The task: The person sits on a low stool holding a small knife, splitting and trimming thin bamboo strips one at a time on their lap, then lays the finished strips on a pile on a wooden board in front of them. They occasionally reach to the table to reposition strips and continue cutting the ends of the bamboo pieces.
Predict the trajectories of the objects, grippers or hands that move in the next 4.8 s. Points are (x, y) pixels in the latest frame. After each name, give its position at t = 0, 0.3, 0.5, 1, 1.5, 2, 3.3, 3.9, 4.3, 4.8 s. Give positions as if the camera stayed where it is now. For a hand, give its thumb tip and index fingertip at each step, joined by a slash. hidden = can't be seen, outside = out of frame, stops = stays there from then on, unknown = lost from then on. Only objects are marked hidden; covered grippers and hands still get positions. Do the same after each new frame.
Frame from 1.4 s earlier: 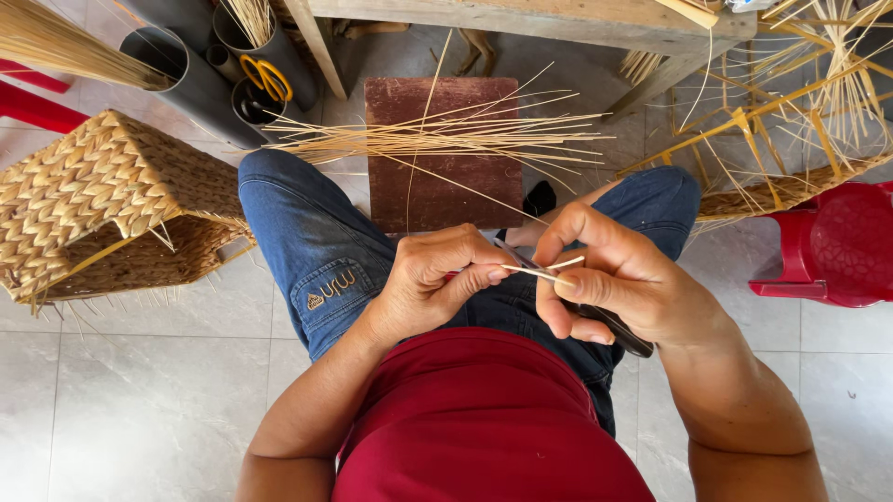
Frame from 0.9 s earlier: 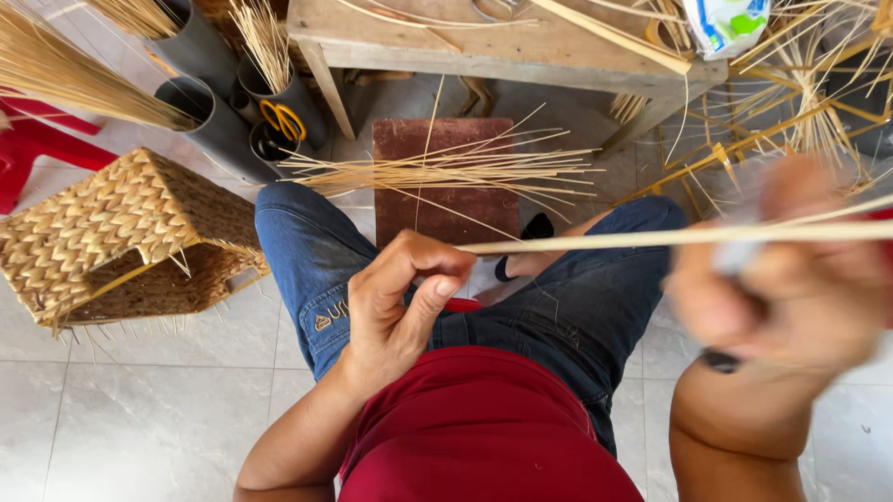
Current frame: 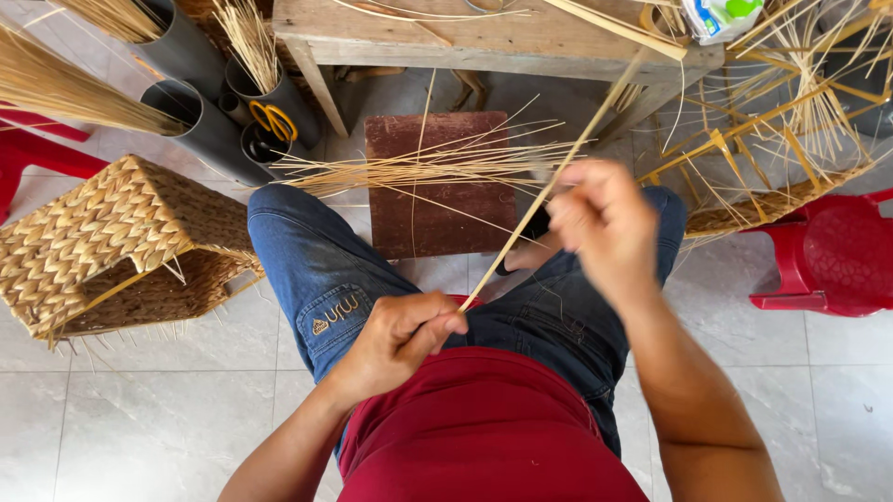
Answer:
small black-handled knife: (561, 209) (630, 156) (596, 174) (570, 163) (527, 179) (592, 193) (581, 227) (514, 164) (456, 106) (397, 121)
long bamboo strip: (544, 195) (572, 194) (565, 191) (551, 174) (520, 176) (470, 190) (301, 224) (316, 219) (309, 217) (285, 196)
thin bamboo sliver: hidden hidden hidden hidden hidden hidden (565, 184) (457, 129) (413, 85) hidden
left hand: (451, 319)/(454, 331) (419, 351)/(421, 361) (412, 330)/(424, 302) (517, 221)/(534, 217) (470, 258)/(484, 266) (437, 260)/(458, 255) (305, 236)/(315, 218) (318, 234)/(330, 217) (316, 240)/(326, 228) (307, 247)/(318, 236)
right hand: (556, 205)/(565, 181) (623, 152)/(628, 129) (592, 178)/(601, 155) (563, 175)/(572, 146) (535, 178)/(532, 160) (577, 161)/(561, 150) (581, 178)/(579, 184) (509, 117)/(506, 124) (436, 69)/(433, 76) (247, 25)/(251, 19)

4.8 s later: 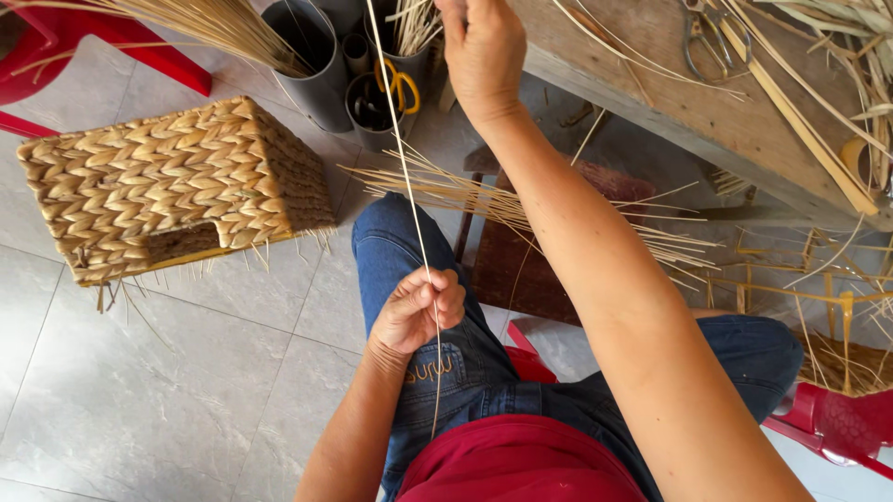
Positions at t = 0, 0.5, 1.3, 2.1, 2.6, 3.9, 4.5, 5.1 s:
small black-handled knife: (566, 177) (495, 164) (664, 307) (706, 482) outside outside outside outside
long bamboo strip: (416, 223) (440, 221) (619, 286) (697, 489) outside outside outside outside
left hand: (422, 290)/(439, 284) (436, 281)/(456, 276) (478, 328)/(485, 308) (714, 473)/(777, 479) (722, 498)/outside outside outside outside
right hand: outside (471, 152)/(456, 149) (641, 278)/(621, 275) (738, 484)/(693, 398) outside/(786, 492) outside outside outside

